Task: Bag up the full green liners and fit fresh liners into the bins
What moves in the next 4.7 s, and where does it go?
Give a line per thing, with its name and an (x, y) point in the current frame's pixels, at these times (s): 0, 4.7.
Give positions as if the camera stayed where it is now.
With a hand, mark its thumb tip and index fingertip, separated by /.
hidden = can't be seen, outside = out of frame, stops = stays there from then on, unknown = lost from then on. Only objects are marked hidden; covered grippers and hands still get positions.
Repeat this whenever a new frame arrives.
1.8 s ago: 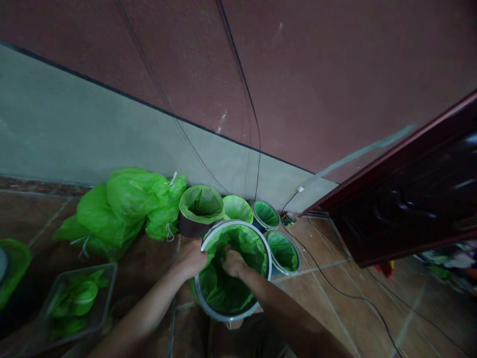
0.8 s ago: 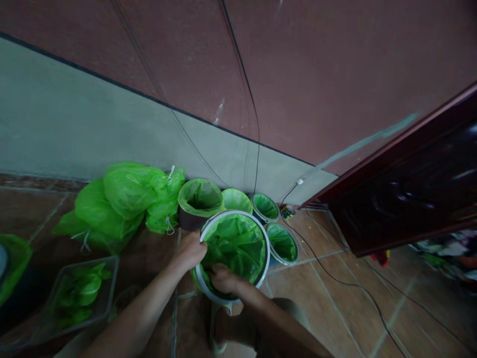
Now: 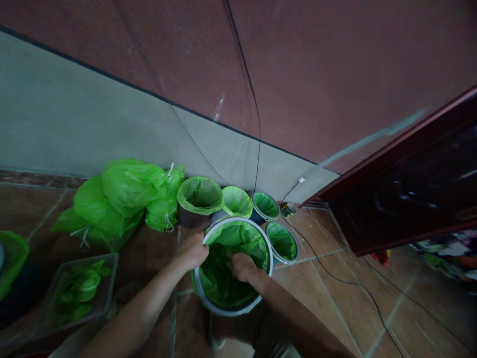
right hand: (229, 268)/(228, 261) (280, 259)/(274, 264)

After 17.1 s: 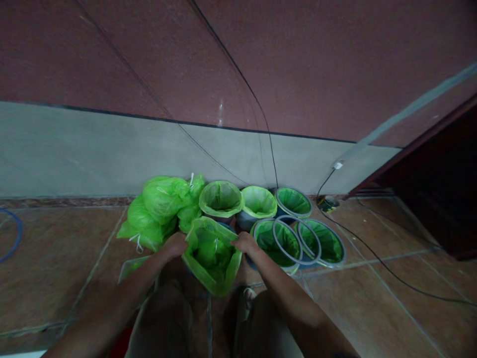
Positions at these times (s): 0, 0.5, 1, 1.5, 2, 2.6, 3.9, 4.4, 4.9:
filled green drawstring liner: (212, 256) (211, 256) (213, 253) (212, 251) (213, 250) (212, 252) (214, 243) stops
right hand: (230, 242)/(233, 239) (239, 235)/(236, 235) (246, 237)/(245, 235) (240, 230)/(239, 235) (242, 235)/(239, 225) (239, 220)/(237, 221) (222, 275)/(216, 270) (228, 268)/(226, 270) (217, 270)/(214, 262)

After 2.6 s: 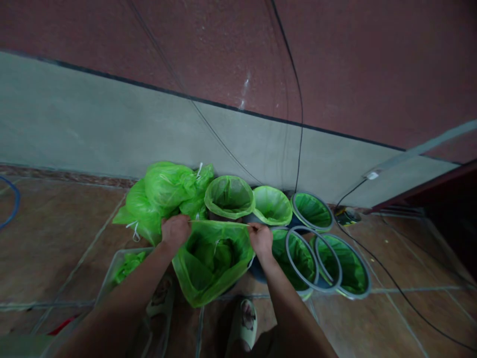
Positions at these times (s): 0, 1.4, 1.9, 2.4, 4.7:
filled green drawstring liner: (213, 261) (216, 250) stops
right hand: (250, 227)/(247, 226) (221, 293)/(215, 284) (230, 283)/(227, 284) (216, 287)/(214, 276) (252, 232)/(260, 229)

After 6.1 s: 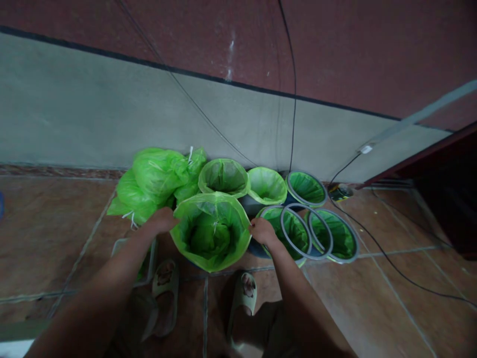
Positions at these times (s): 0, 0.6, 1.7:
left hand: (178, 219)/(173, 224) (183, 214)/(174, 208) (182, 219)/(172, 215)
right hand: (250, 227)/(250, 232) (243, 221)/(251, 216) (244, 217)/(247, 211)

